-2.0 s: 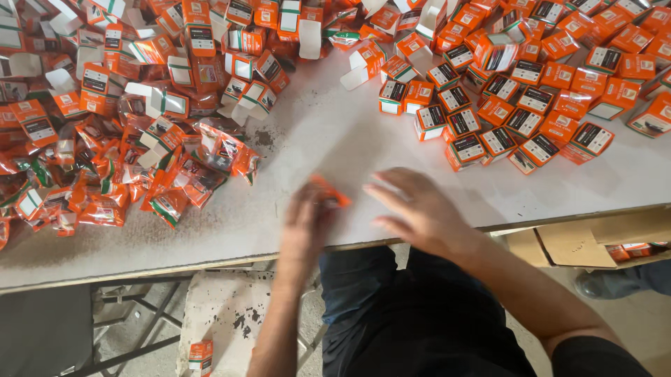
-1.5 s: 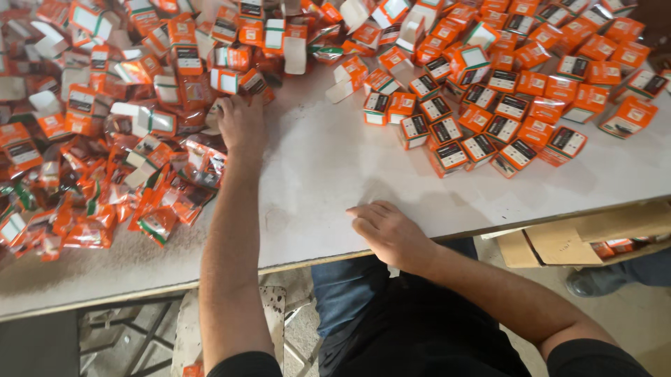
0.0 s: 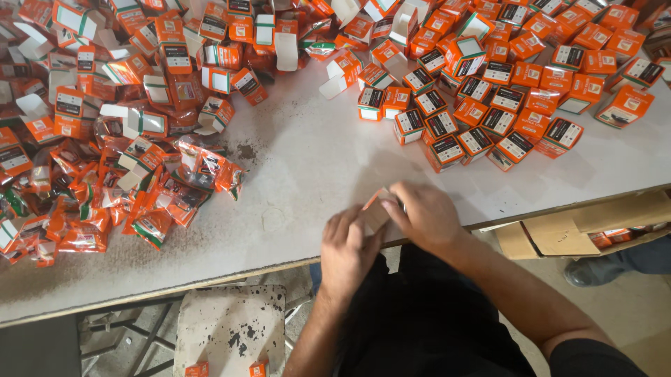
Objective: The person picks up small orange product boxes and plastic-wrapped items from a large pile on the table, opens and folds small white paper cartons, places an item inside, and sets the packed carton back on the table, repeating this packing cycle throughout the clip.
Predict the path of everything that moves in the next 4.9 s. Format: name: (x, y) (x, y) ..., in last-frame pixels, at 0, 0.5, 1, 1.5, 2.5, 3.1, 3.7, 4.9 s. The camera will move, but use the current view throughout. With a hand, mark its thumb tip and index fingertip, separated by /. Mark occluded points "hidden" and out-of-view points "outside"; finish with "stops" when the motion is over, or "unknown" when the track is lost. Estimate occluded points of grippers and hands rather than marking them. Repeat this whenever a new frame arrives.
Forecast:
orange product carton: (375, 213) (370, 204) (368, 203) (366, 203) (378, 217) (380, 208) (512, 152) (512, 152)
orange plastic-wrapped item: hidden (393, 195) (372, 200) (368, 203) hidden hidden hidden hidden
left hand: (383, 229)/(364, 210) (380, 223)/(365, 186) (381, 221)/(366, 196) (371, 223)/(356, 203) (374, 226)/(359, 217) (379, 234)/(378, 216) (269, 83)/(252, 51) (314, 239)/(315, 224)
right hand: (385, 202)/(393, 192) (392, 215)/(405, 192) (396, 216)/(381, 201) (378, 220)/(371, 196) (386, 235)/(374, 210) (395, 230)/(381, 215) (400, 183)/(403, 163) (346, 135)/(348, 128)

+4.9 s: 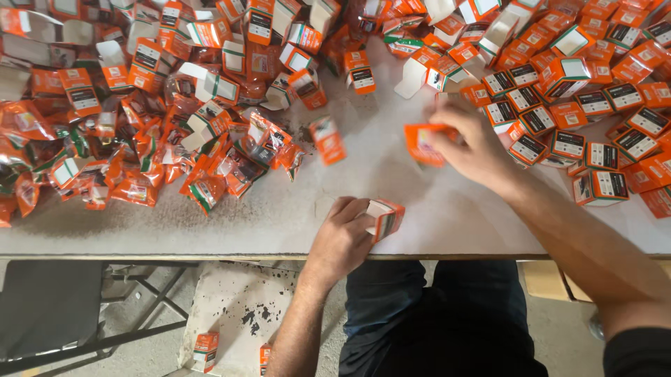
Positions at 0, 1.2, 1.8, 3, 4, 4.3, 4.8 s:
orange product carton: (383, 220) (434, 228) (432, 218) (442, 211) (440, 222) (441, 221) (471, 205)
orange plastic-wrapped item: (428, 143) (466, 220) (486, 216) (442, 215) hidden hidden hidden
left hand: (370, 237)/(376, 223) (409, 241)/(416, 229) (437, 240)/(430, 204) (432, 236)/(440, 216) (438, 239)/(422, 218) (427, 246)/(436, 231) (333, 21)/(331, 8)
right hand: (425, 137)/(429, 130) (451, 219)/(452, 204) (477, 218)/(501, 195) (450, 226)/(459, 195) (442, 234)/(436, 223) (445, 249)/(445, 235) (468, 231)/(463, 210)

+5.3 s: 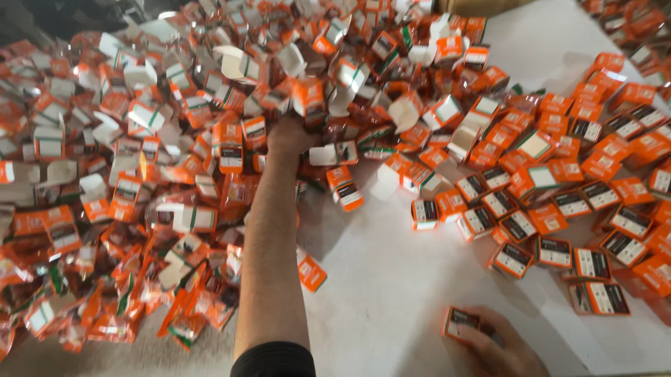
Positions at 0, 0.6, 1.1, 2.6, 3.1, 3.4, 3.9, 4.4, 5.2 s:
orange product carton: (461, 324) (517, 353) outside stops
orange product carton: (309, 272) (309, 272) (296, 362) (415, 369) outside outside (424, 373) outside (441, 375)
orange plastic-wrapped item: hidden hidden (378, 293) (477, 371) (466, 365) (453, 369) (429, 376) outside (442, 371)
left hand: (333, 138)/(308, 109) (334, 234)/(339, 204) outside/(290, 361) outside/(402, 354) outside outside outside/(417, 350) outside/(419, 359) outside/(438, 372)
right hand: (469, 347)/(463, 332) (489, 317)/(483, 290) (384, 309)/(376, 282) (473, 355)/(454, 345) (447, 362)/(451, 340) (445, 366)/(448, 350) outside/(437, 373) outside/(434, 367) outside/(449, 347)

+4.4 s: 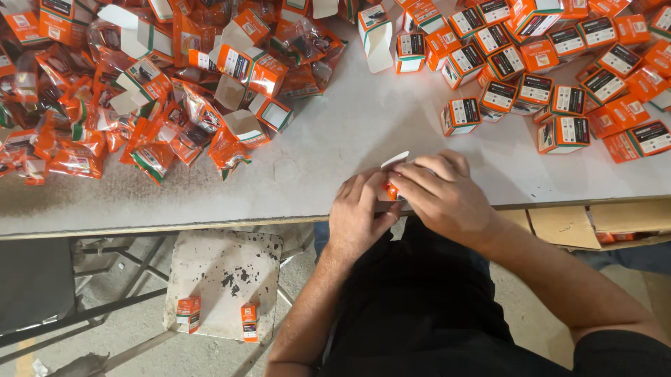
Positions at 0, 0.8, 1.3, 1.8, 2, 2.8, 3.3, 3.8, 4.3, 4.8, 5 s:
orange product carton: (391, 183) (400, 179) (401, 186) (401, 189) (400, 190) (471, 117) stops
orange product carton: (272, 113) (272, 113) (272, 113) (272, 113) (272, 113) (272, 113) (322, 137) (398, 177) (405, 185) (405, 180) (397, 176)
orange plastic-wrapped item: hidden hidden hidden hidden hidden (432, 157) (428, 172) (423, 195) (435, 185) (458, 172) (424, 175)
left hand: (399, 204)/(384, 171) (399, 201)/(400, 178) (398, 209)/(396, 190) (402, 208)/(385, 187) (396, 209)/(398, 198) (402, 189)/(415, 175) (332, 157)/(320, 111) (416, 224)/(420, 174) (383, 211)/(394, 191) (405, 201)/(398, 169) (406, 199)/(397, 158)
right hand: (405, 195)/(396, 174) (409, 198)/(413, 157) (408, 191)/(409, 166) (407, 202)/(405, 188) (411, 214)/(410, 199) (415, 169)/(423, 139) (400, 221)/(405, 202) (407, 203)/(409, 175) (425, 183)/(425, 173) (450, 162)/(453, 155) (417, 186)/(431, 162)

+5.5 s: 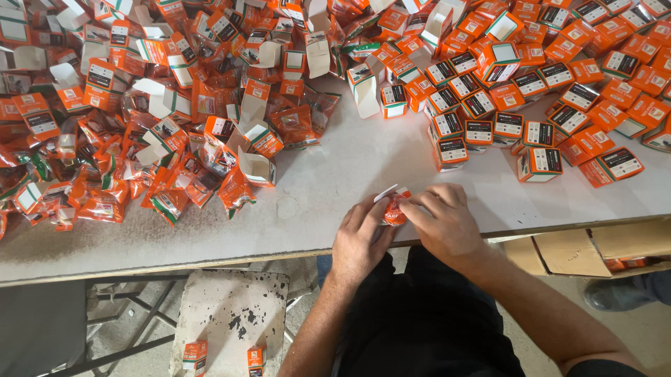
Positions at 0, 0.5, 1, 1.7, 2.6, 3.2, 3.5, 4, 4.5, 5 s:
orange product carton: (391, 207) (388, 201) (391, 200) (389, 218) (392, 215) (529, 75) stops
orange product carton: (257, 170) (257, 170) (257, 170) (257, 170) (257, 170) (281, 190) (296, 214) (382, 203) (386, 204) (389, 204)
orange plastic-wrapped item: (295, 125) (295, 125) (295, 125) (295, 125) (295, 125) (292, 130) (327, 181) (368, 187) (416, 195) (422, 188)
left hand: (396, 228)/(385, 198) (388, 226)/(373, 198) (393, 227)/(392, 207) (394, 233)/(378, 218) (382, 243)/(385, 233) (293, 203)/(278, 188) (308, 223)/(287, 210) (385, 225)/(376, 196) (365, 220)/(379, 200) (392, 227)/(380, 199)
right hand: (414, 215)/(402, 199) (391, 227)/(388, 203) (396, 219)/(405, 188) (401, 223)/(393, 198) (396, 238)/(391, 221) (301, 136)/(301, 118) (328, 187)/(324, 173) (395, 212)/(414, 204) (401, 186)/(402, 180) (410, 196)/(420, 171)

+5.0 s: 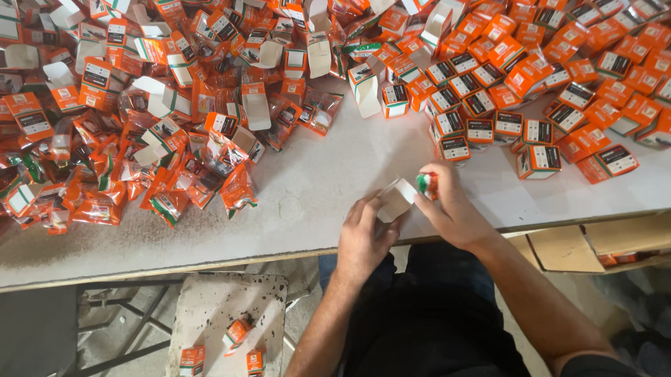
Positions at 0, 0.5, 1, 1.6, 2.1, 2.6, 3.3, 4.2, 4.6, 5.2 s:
orange product carton: (394, 201) (387, 202) (399, 198) (399, 205) (395, 211) (401, 211) (504, 149) stops
orange product carton: hidden hidden hidden hidden hidden hidden hidden (344, 104) (361, 168) (374, 210)
orange plastic-wrapped item: (427, 185) (393, 209) hidden hidden hidden hidden hidden hidden hidden hidden
orange plastic-wrapped item: (320, 111) (320, 111) (320, 111) (320, 111) (320, 111) (320, 111) (329, 110) (383, 215) (398, 209) (402, 204)
left hand: (395, 225)/(384, 197) (397, 224)/(387, 190) (397, 230)/(397, 206) (401, 228)/(395, 215) (399, 227)/(383, 209) (391, 244)/(395, 232) (333, 132)/(333, 112) (322, 86)/(315, 84) (355, 163)/(346, 157) (366, 210)/(356, 195)
right hand: (414, 193)/(423, 169) (411, 213)/(397, 201) (404, 218)/(400, 198) (404, 210)/(406, 188) (400, 219)/(396, 206) (408, 237)/(404, 222) (447, 193)/(449, 177) (384, 223)/(384, 211) (392, 209)/(382, 187) (384, 197)/(385, 182)

